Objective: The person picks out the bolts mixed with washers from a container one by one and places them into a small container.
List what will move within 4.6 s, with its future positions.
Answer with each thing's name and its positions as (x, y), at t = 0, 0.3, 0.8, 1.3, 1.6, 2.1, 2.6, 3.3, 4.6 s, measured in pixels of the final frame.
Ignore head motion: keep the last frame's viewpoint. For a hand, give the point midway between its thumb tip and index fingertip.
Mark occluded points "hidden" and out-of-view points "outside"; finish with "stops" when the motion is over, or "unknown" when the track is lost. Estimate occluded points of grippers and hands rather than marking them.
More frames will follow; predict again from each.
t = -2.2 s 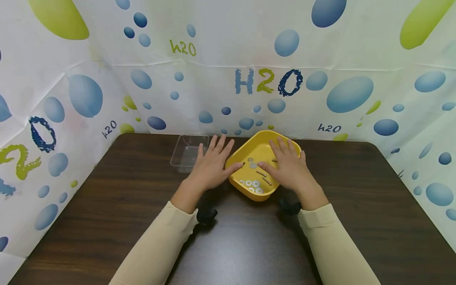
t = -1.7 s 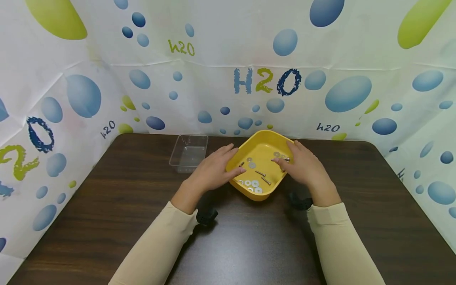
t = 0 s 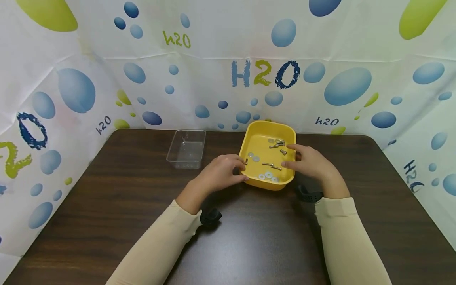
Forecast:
short metal bolt: (247, 161) (248, 161) (250, 160) (251, 161) (252, 162) (252, 163) (252, 163) hidden (262, 151)
left hand: (241, 175) (244, 175) (249, 175) (251, 175) (252, 175) (249, 166) stops
right hand: (279, 155) (281, 158) (272, 181) (275, 181) (274, 181) (268, 165) (253, 155) (246, 163) (258, 153)

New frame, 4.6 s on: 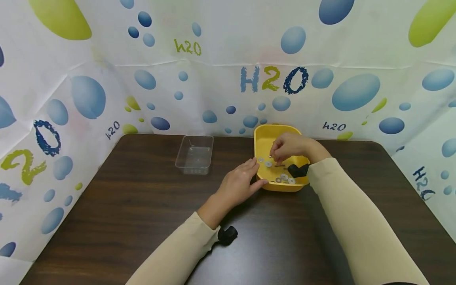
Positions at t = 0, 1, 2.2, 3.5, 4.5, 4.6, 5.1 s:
short metal bolt: (271, 156) (270, 144) (234, 148) (190, 163) hidden hidden hidden
left hand: (258, 173) (257, 173) (180, 159) stops
right hand: (267, 157) (265, 144) (229, 150) (186, 164) stops

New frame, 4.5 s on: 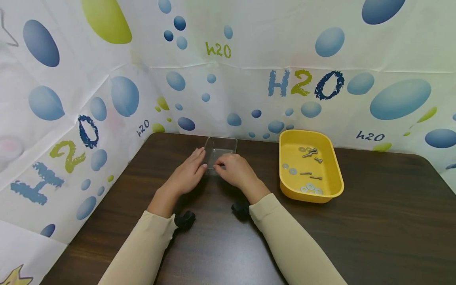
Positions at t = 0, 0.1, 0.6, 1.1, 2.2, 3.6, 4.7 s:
right hand: (209, 166) (209, 166) (209, 166) (209, 164) (294, 146) (304, 144) (306, 175)

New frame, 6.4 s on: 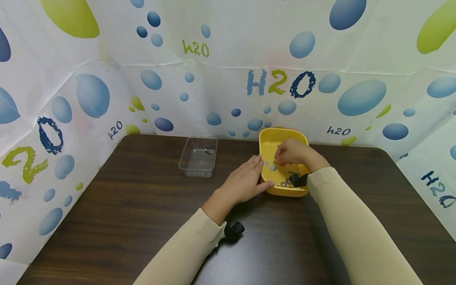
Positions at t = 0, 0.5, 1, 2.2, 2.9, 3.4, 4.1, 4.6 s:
long metal bolt: (275, 162) (275, 153) (275, 147) (246, 137) (212, 149) (200, 158) (196, 163) hidden
right hand: (271, 162) (270, 153) (270, 147) (239, 138) (207, 150) (194, 159) (190, 164) (190, 166)

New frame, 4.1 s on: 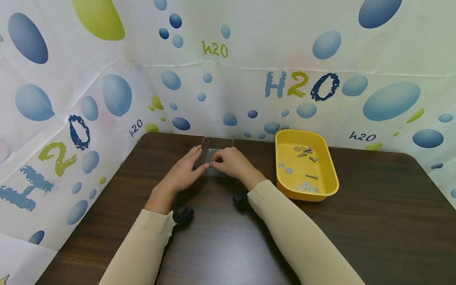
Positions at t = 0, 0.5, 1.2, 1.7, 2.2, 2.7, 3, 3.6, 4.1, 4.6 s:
long metal bolt: (212, 163) hidden hidden hidden (224, 162) stops
right hand: (205, 164) (205, 166) (206, 167) (204, 164) (214, 153) (244, 139) (270, 135) (295, 146) (300, 157) (301, 169)

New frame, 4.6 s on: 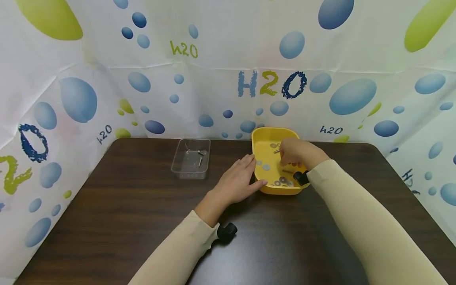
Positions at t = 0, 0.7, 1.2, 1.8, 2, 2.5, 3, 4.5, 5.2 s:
long metal bolt: (287, 171) hidden hidden (270, 162) (267, 161) (269, 155) (270, 154) (244, 156) (196, 162)
right hand: (277, 165) (283, 170) (275, 170) (264, 163) (261, 160) (263, 157) (265, 156) (240, 155) (191, 161)

